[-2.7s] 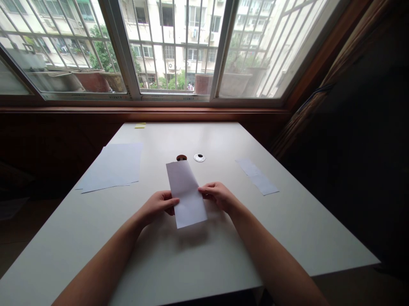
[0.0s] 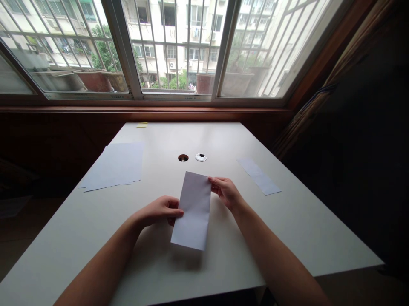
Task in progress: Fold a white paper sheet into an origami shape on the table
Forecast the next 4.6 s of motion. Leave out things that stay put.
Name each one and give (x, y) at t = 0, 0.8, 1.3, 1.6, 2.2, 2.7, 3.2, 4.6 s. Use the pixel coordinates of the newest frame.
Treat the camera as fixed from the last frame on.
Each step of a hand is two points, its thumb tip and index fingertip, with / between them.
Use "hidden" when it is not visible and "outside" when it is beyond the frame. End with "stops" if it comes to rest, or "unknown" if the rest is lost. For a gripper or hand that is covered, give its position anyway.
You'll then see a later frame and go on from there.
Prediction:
folded white paper sheet: (192, 209) (191, 192) (190, 192) (191, 192) (188, 198) (192, 205) (193, 232) (183, 198)
left hand: (185, 214)/(181, 216) (178, 191)/(179, 183) (179, 192)/(179, 182) (179, 192)/(179, 182) (177, 189)/(179, 183) (176, 189)/(180, 190) (181, 196)/(180, 200) (163, 182)/(162, 184)
right hand: (210, 177)/(207, 181) (205, 181)/(201, 182) (204, 183)/(200, 183) (204, 182)/(199, 184) (201, 186)/(200, 193) (200, 187)/(199, 191) (196, 207)/(197, 210) (208, 185)/(205, 184)

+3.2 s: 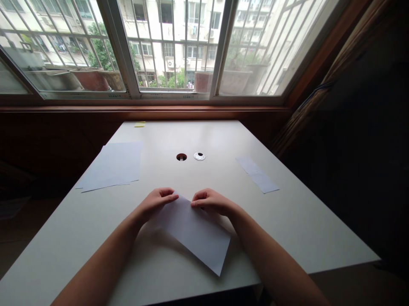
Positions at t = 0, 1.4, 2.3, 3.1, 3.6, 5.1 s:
folded white paper sheet: (190, 230) (181, 196) (190, 213) (185, 210) (186, 205) (190, 193)
left hand: (178, 195)/(177, 199) (160, 181)/(160, 183) (177, 200)/(177, 202) (177, 194)/(177, 200) (177, 192)/(177, 199) (178, 191)/(179, 197)
right hand: (193, 206)/(195, 208) (206, 184)/(203, 183) (203, 187)/(204, 190) (205, 184)/(208, 190) (204, 184)/(203, 189) (209, 177)/(208, 181)

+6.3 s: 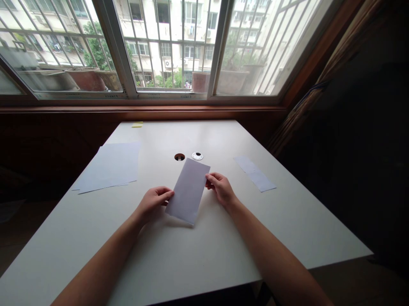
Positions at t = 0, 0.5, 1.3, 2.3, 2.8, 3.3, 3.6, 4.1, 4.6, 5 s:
folded white paper sheet: (189, 191) (183, 186) (183, 186) (170, 181) (178, 184) (178, 186) (182, 183) (184, 177) (185, 178) (175, 188)
left hand: (175, 191)/(175, 196) (169, 187)/(170, 190) (175, 199)/(181, 195) (158, 187)/(162, 184) (168, 193)/(173, 191) (169, 194)/(175, 192) (163, 190)/(168, 189) (154, 185)/(156, 179) (170, 189)/(173, 190) (164, 183)/(167, 188)
right hand: (208, 175)/(206, 180) (208, 174)/(208, 178) (186, 197)/(183, 194) (215, 177)/(212, 176) (192, 190)/(187, 189) (192, 191)/(187, 190) (203, 185)/(197, 183) (209, 180)/(206, 179) (201, 180)/(199, 180) (193, 188)/(191, 191)

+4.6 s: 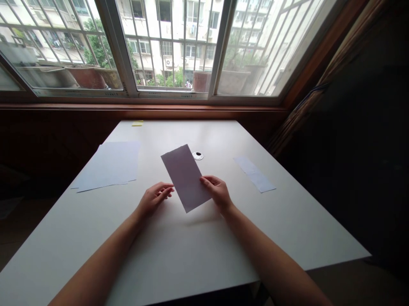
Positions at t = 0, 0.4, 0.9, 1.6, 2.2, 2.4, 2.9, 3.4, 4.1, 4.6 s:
folded white paper sheet: (186, 178) (176, 188) (173, 189) (171, 194) (167, 203) (168, 203) (172, 191) (181, 195) (182, 193) (181, 183)
left hand: (171, 189)/(173, 189) (165, 183)/(167, 187) (163, 183)/(166, 187) (165, 184)/(164, 190) (169, 189)/(162, 195) (168, 187)/(165, 193) (162, 182)/(165, 185) (168, 188)/(170, 179) (174, 198)/(179, 191) (176, 205)/(180, 193)
right hand: (202, 180)/(200, 180) (194, 188)/(192, 191) (192, 193)/(189, 183) (185, 205)/(181, 190) (182, 210)/(177, 191) (182, 210)/(176, 190) (190, 197)/(183, 185) (195, 191)/(190, 186) (194, 195)/(189, 192) (194, 192)/(192, 194)

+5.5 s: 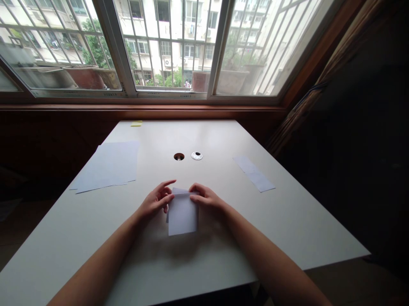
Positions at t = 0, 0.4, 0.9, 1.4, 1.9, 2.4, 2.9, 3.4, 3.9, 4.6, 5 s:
folded white paper sheet: (182, 212) (187, 213) (182, 194) (187, 192) (188, 198) (187, 199) (182, 209) (185, 209) (187, 207) (188, 206) (186, 200)
left hand: (174, 195)/(176, 182) (177, 200)/(179, 196) (170, 189)/(169, 182) (172, 189)/(172, 183) (173, 192)/(174, 186) (173, 191)/(173, 187) (171, 191)/(173, 187) (172, 192)/(174, 190) (173, 193)/(174, 190) (174, 193)/(174, 191) (172, 190)/(172, 188)
right hand: (191, 198)/(191, 195) (191, 194)/(191, 195) (190, 192)/(191, 174) (191, 191)/(190, 181) (192, 191)/(188, 185) (195, 189)/(193, 177) (194, 191)/(196, 195) (195, 189)/(197, 194) (196, 188)/(197, 192) (196, 187)/(197, 190) (195, 188)/(193, 181)

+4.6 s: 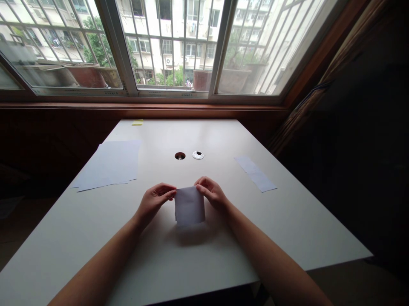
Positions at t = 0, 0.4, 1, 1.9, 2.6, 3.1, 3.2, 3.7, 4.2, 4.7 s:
folded white paper sheet: (190, 206) (188, 200) (193, 196) (194, 196) (193, 201) (187, 206) (184, 207) (174, 210) (177, 208) (182, 204)
right hand: (198, 186)/(199, 190) (198, 187)/(195, 180) (196, 187)/(198, 188) (197, 185)/(198, 187) (197, 186)/(197, 188) (198, 186)/(198, 184) (198, 188)/(197, 186) (192, 201)/(193, 197) (193, 194)/(195, 192) (194, 187)/(194, 191)

